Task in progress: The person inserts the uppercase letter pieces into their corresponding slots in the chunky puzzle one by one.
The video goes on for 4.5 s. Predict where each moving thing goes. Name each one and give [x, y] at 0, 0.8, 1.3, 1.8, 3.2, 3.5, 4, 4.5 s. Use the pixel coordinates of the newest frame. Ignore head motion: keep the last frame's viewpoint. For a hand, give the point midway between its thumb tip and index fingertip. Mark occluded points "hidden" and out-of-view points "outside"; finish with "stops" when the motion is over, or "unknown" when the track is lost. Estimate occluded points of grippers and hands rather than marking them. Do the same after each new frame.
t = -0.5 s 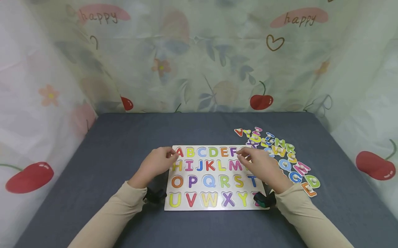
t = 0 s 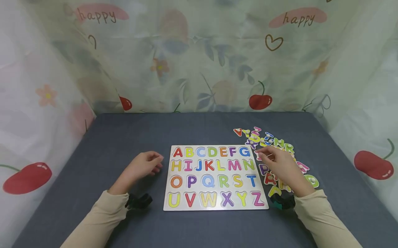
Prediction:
red letter A piece: [270, 178] [270, 178] [270, 178] [270, 178] [269, 179] [269, 178] [257, 159] [225, 144]
left hand: [165, 157] [166, 162] [169, 163] [170, 166] [171, 168] unknown
right hand: [255, 153] [268, 162] [268, 168] [266, 171] [264, 177] [264, 176] [254, 159] [225, 145]

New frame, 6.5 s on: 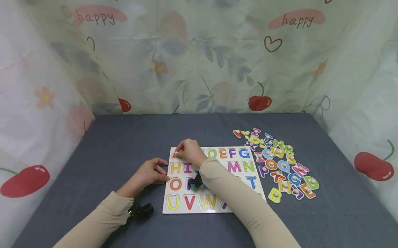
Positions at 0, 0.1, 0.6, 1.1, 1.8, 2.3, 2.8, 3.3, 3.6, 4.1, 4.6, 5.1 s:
yellow letter B piece: [275, 196] [275, 196] [275, 196] [275, 196] [275, 196] [275, 196] [275, 196] [274, 196] [274, 196] [274, 196] [261, 173] [228, 155]
right hand: [177, 153] [177, 153] [177, 153] [177, 150] [223, 133] [266, 141] [271, 174] [270, 189] [270, 191] [271, 191] [258, 171] [227, 156]

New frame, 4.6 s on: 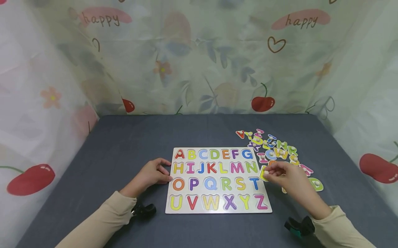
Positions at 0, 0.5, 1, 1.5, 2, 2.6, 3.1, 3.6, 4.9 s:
yellow letter B piece: [264, 174] [231, 155] [204, 147] [192, 149] [191, 152] stops
right hand: [261, 172] [230, 156] [204, 147] [193, 148] [191, 151] [191, 153] [190, 153] [191, 151] [267, 137]

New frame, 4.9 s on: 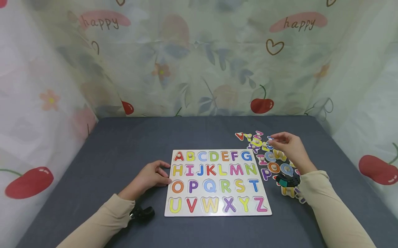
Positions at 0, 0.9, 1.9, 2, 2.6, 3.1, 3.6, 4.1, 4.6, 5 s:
light blue letter C piece: [270, 157] [269, 156] [262, 146] [258, 144] [234, 140] [213, 146] [202, 153] stops
right hand: [266, 139] [267, 153] [259, 144] [256, 142] [234, 140] [214, 146] [203, 152] [202, 154] stops

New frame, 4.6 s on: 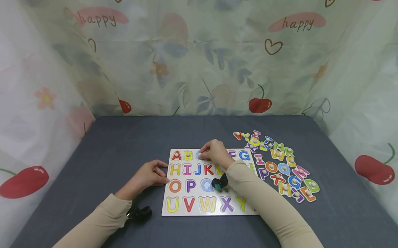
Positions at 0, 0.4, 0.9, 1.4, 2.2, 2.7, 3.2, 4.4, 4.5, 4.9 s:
green letter D piece: [312, 186] [312, 186] [312, 186] [312, 186] [312, 186] [312, 186] [312, 186] [307, 162] [299, 158] [259, 141]
right hand: [199, 154] [199, 155] [199, 154] [208, 145] [273, 128] [308, 146] [308, 175] [302, 160] [295, 155] [257, 141]

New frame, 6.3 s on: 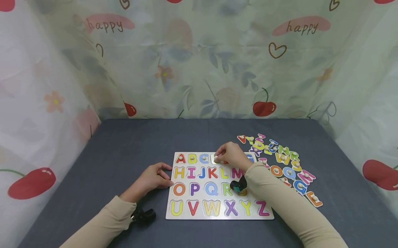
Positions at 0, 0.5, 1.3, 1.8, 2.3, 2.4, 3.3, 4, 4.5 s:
right hand: [215, 157] [214, 158] [218, 152] [251, 135] [289, 144] [293, 146] [298, 156] [287, 150] [281, 146]

